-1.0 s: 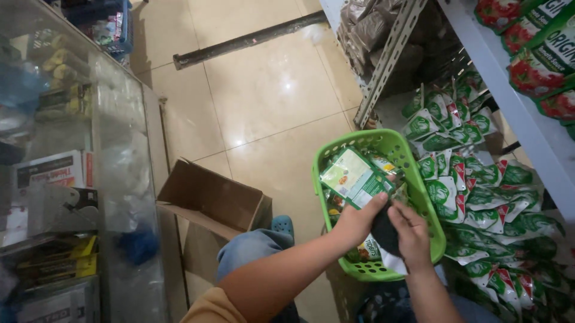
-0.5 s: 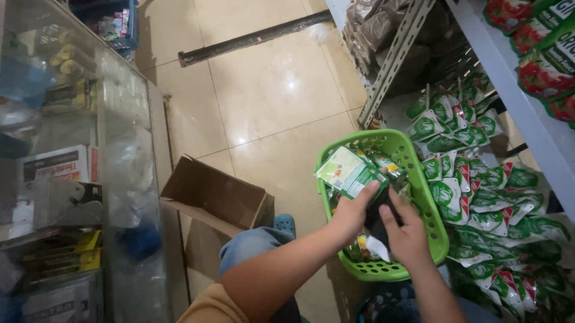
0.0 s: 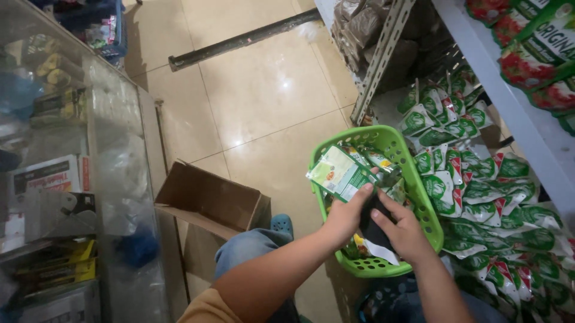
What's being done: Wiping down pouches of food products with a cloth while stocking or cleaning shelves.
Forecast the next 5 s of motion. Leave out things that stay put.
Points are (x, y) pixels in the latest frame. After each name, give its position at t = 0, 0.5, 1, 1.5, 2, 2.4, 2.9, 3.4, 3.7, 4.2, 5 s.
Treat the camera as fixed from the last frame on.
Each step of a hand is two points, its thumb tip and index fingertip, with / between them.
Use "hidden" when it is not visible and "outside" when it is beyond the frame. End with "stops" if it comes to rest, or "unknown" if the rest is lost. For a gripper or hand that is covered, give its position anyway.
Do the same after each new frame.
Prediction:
black and white cloth: (375, 228) (373, 231) (362, 220) (359, 217) (371, 220) (369, 231) (362, 223) (359, 218) (358, 214) stops
left hand: (367, 186)/(375, 171) (366, 185)/(382, 175) (362, 187)/(373, 184) (349, 180)/(372, 178) (358, 180)/(373, 173) (364, 182)/(375, 169) (362, 185)/(374, 174) (350, 174)/(379, 174) (353, 178)/(378, 179) (350, 175)/(374, 174) (349, 170)/(376, 175)
right hand: (375, 214)/(374, 189) (371, 224)/(370, 200) (362, 225)/(363, 205) (365, 219)/(364, 200) (370, 205)/(378, 189) (364, 218)/(365, 197) (361, 219)/(363, 202) (363, 219)/(360, 196) (361, 219)/(353, 197) (370, 215)/(364, 190) (367, 216)/(363, 188)

